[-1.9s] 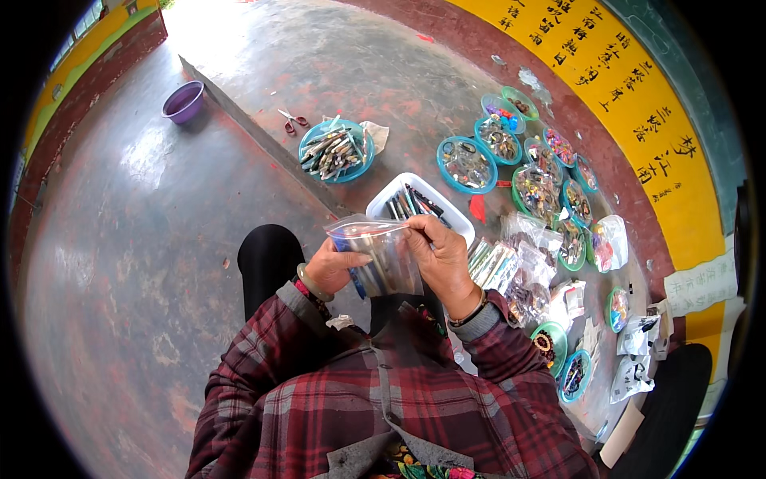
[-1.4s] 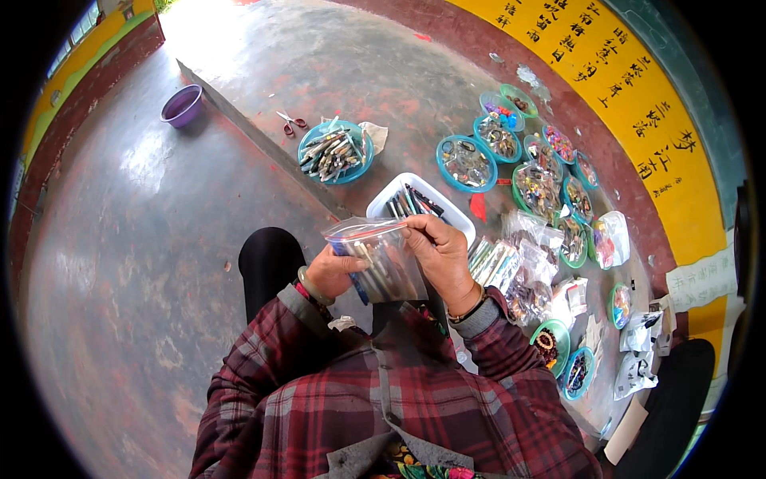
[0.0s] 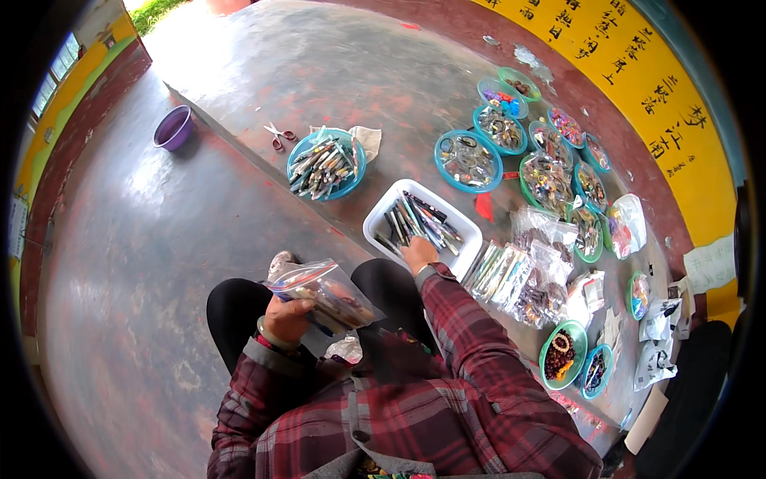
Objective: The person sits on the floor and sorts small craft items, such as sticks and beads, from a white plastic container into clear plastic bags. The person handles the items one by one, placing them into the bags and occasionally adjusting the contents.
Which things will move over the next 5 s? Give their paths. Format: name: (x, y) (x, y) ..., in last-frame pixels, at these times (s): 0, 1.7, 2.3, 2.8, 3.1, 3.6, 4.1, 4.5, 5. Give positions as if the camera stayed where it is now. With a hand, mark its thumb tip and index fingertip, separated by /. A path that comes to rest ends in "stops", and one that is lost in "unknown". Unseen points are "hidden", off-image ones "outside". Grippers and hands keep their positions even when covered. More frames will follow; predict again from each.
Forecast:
clear zip bag of pens: (326, 296) (378, 301) (381, 302) (381, 303) (381, 301) (378, 298) (367, 308) (366, 338) (325, 330)
black pen: hidden (419, 266) (399, 273) (399, 276) (400, 289) hidden hidden hidden hidden
left hand: (307, 304)/(324, 277) (374, 308)/(389, 282) (376, 308)/(386, 284) (376, 306)/(389, 283) (375, 303)/(386, 281) (373, 299)/(382, 274) (355, 317)/(367, 277) (360, 351)/(367, 303) (298, 331)/(308, 303)
right hand: (403, 247)/(410, 247) (433, 248)/(426, 223) (404, 250)/(392, 229) (406, 256)/(394, 236) (406, 267)/(400, 255) (411, 273)/(408, 258) (405, 302)/(404, 293) (407, 323)/(408, 314) (502, 255)/(489, 256)

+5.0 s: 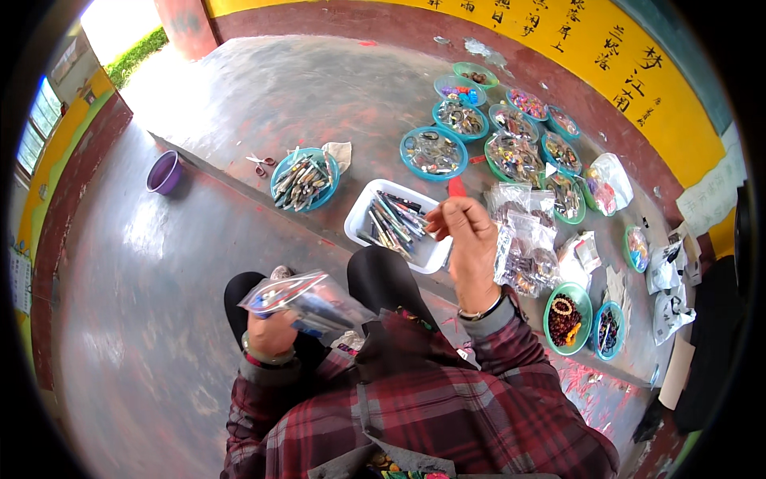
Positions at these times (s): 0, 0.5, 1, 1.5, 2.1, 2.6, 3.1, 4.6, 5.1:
clear zip bag of pens: (309, 303) (268, 294) (280, 288) (287, 283) (328, 283) (355, 281) (353, 281) (337, 282) (300, 271)
white pen with orange pattern: hidden hidden hidden hidden (414, 204) (377, 228) (370, 242) hidden hidden
left hand: (285, 306)/(292, 281) (239, 294)/(250, 280) (255, 294)/(273, 272) (270, 286)/(284, 263) (322, 284)/(329, 267) (350, 284)/(356, 266) (352, 283)/(358, 266) (330, 284)/(337, 258) (277, 274)/(290, 250)
right hand: (448, 207)/(438, 211) (406, 249)/(408, 249) (394, 246)/(402, 247) (398, 239)/(399, 242) (469, 175)/(468, 167) (416, 200)/(416, 188) (383, 216)/(373, 209) (370, 258)/(370, 253) (411, 219)/(407, 222)

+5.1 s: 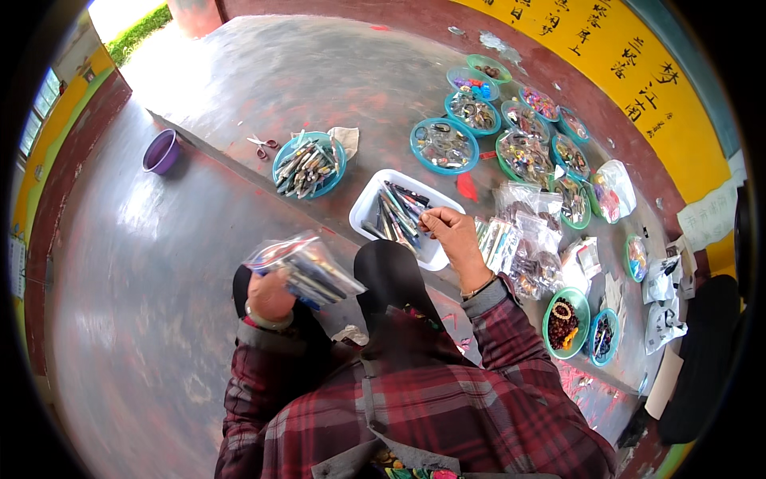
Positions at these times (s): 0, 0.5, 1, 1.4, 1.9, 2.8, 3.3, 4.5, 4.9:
clear zip bag of pens: (306, 268) (285, 280) (298, 279) (320, 276) (372, 276) (370, 281) (369, 280) (357, 272) (354, 269)
pale gray-blue pen: hidden hidden hidden (417, 210) (458, 232) (396, 228) (399, 237) hidden hidden
left hand: (283, 271)/(297, 245) (260, 284)/(267, 258) (276, 282)/(287, 258) (309, 275)/(318, 253) (365, 273)/(375, 252) (366, 278)/(375, 257) (366, 280)/(377, 258) (358, 266)/(368, 245) (351, 265)/(361, 243)
right hand: (424, 217)/(420, 219) (403, 241)/(403, 241) (394, 236)/(396, 237) (447, 213)/(444, 212) (499, 218)/(498, 206) (408, 202)/(411, 196) (403, 208)/(406, 204) (379, 247)/(380, 241) (403, 222)/(399, 214)

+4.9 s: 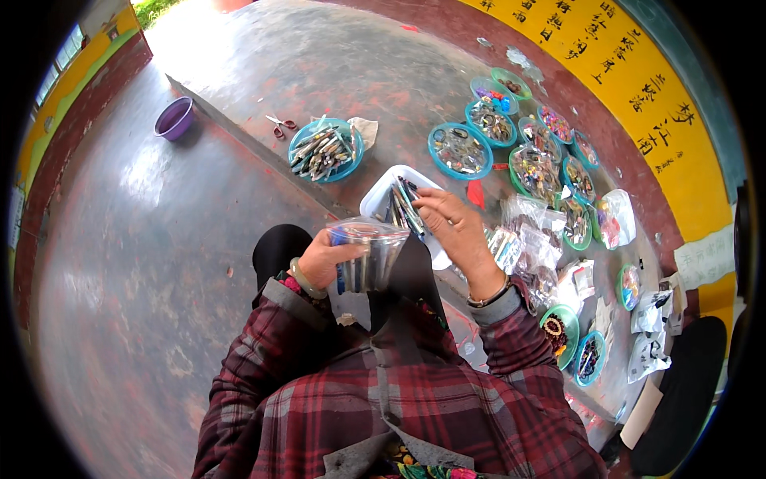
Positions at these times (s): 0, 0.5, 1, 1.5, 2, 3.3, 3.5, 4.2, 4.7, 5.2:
clear zip bag of pens: (365, 254) (327, 254) (321, 257) (327, 256) (331, 258) (366, 272) (365, 272) (367, 272) (366, 272) (361, 269)
blue pen: hidden hidden hidden hidden (430, 231) (426, 227) (424, 229) (389, 262) (385, 267) hidden
left hand: (363, 250)/(375, 230) (315, 250)/(327, 227) (309, 256)/(320, 235) (317, 253)/(328, 234) (324, 255)/(332, 234) (365, 269)/(378, 252) (366, 268)/(380, 256) (369, 266)/(383, 253) (369, 265)/(382, 253) (364, 258)/(378, 244)
right hand: (421, 214)/(417, 206) (440, 235)/(440, 230) (423, 244)/(425, 247) (419, 248)/(422, 252) (447, 235)/(447, 236) (464, 202)/(462, 194) (461, 203)/(457, 195) (411, 231)/(410, 223) (407, 236)/(407, 229) (390, 255)/(389, 246)

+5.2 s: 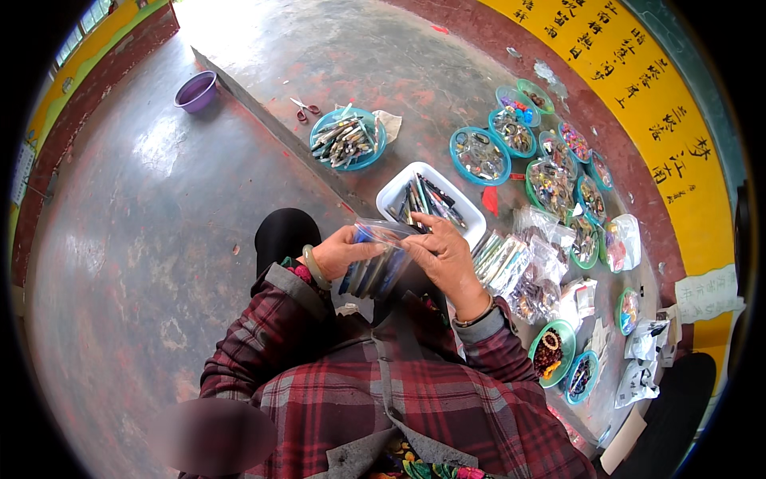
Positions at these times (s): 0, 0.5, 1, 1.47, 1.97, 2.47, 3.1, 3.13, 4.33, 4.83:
clear zip bag of pens: (377, 259) (358, 240) (342, 243) (345, 242) (350, 246) (369, 248) (382, 258) stops
yellow pen: hidden hidden hidden hidden hidden (451, 245) (458, 217) (457, 217) (386, 265) (381, 268)
left hand: (381, 247)/(395, 236) (349, 231)/(365, 216) (329, 233)/(342, 219) (336, 232)/(348, 221) (344, 237)/(358, 226) (365, 238)/(378, 226) (382, 241)/(397, 236) stops
right hand: (408, 248)/(407, 239) (484, 212)/(484, 203) (430, 246)/(433, 243) (432, 246)/(432, 247) (430, 249)/(433, 248) (474, 242)/(473, 242) (509, 201)/(509, 187) (507, 201)/(507, 186) (403, 233)/(406, 226) (408, 230)/(411, 225)

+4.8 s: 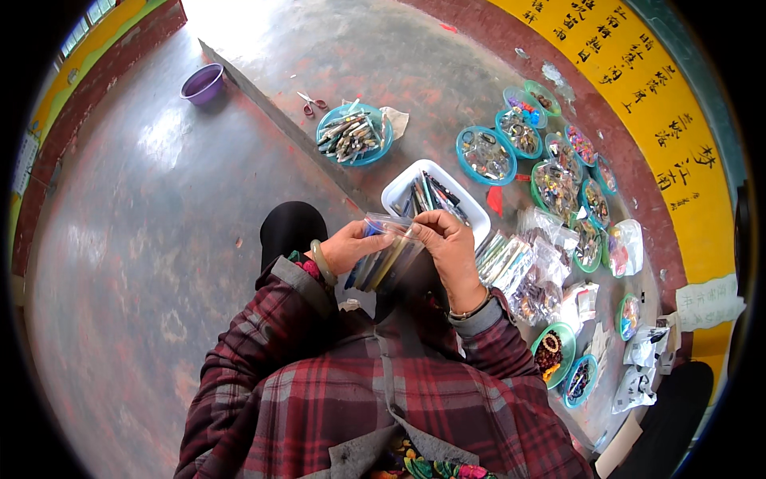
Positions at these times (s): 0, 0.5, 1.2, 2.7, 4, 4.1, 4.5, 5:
clear zip bag of pens: (385, 254) (383, 259) (386, 247) (358, 233) (393, 228) (397, 230) (402, 232) (403, 231)
yellow pen: (384, 265) (383, 269) (387, 258) (363, 245) (399, 241) stops
light green pen: hidden hidden hidden hidden (508, 206) (511, 196) (447, 170) (417, 171)
left hand: (390, 236)/(404, 232) (391, 239)/(404, 234) (379, 228)/(398, 220) (341, 225)/(353, 211) (380, 221)/(396, 208) (387, 222)/(402, 206) (392, 231)/(407, 208) (392, 224)/(410, 208)
right hand: (413, 228)/(416, 223) (407, 238)/(407, 234) (411, 244)/(418, 209) (447, 231)/(448, 229) (535, 216)/(534, 210) (551, 202)/(550, 192) (488, 152)/(484, 138) (436, 147)/(429, 134)

